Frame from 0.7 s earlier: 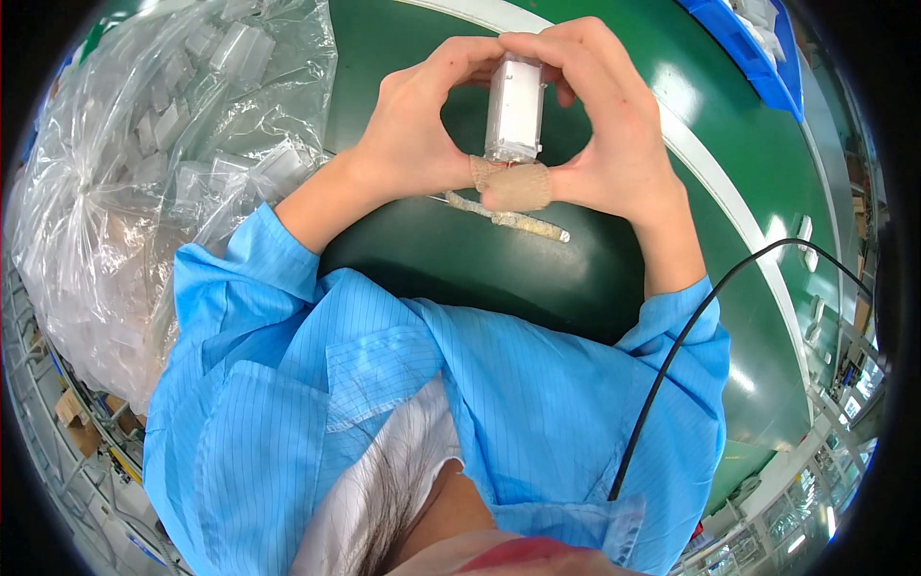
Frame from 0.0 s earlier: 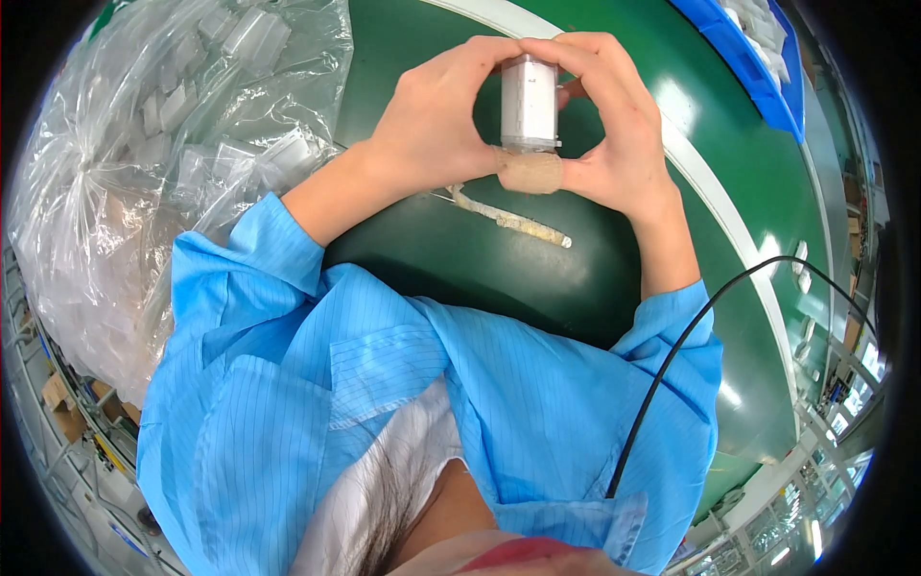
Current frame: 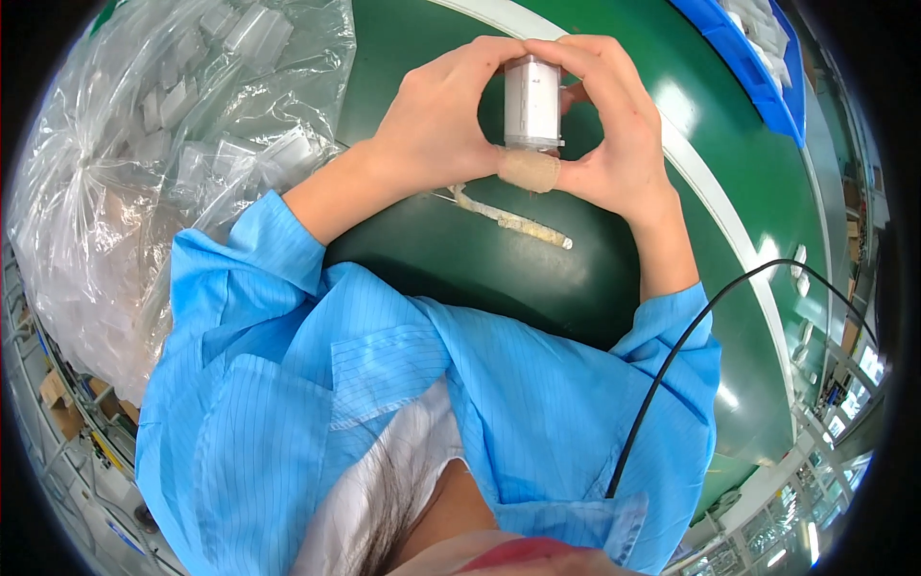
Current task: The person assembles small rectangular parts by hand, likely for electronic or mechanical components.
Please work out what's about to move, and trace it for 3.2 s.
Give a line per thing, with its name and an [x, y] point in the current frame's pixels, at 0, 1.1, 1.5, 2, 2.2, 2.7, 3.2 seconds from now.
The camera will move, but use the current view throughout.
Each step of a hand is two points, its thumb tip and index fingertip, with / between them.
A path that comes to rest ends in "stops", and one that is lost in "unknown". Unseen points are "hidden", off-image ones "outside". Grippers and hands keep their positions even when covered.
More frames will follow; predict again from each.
white rectangular part in clear casing: [532, 104] [527, 95] [631, 41] [681, 62] [681, 62] [681, 62] hidden
clear plastic casing: [266, 37] [266, 37] [266, 37] [266, 37] [257, 64] [546, 36] [497, 10]
left hand: [534, 150]/[534, 53] [535, 156]/[530, 69] [560, 129]/[558, 32] [249, 37]/[284, 4] [239, 62]/[252, 33] [533, 52]/[535, 32] [503, 36]/[511, 1]
right hand: [503, 153]/[525, 43] [535, 136]/[531, 51] [633, 71]/[646, 25] [605, 44]/[603, 35] [594, 43]/[594, 34] unknown

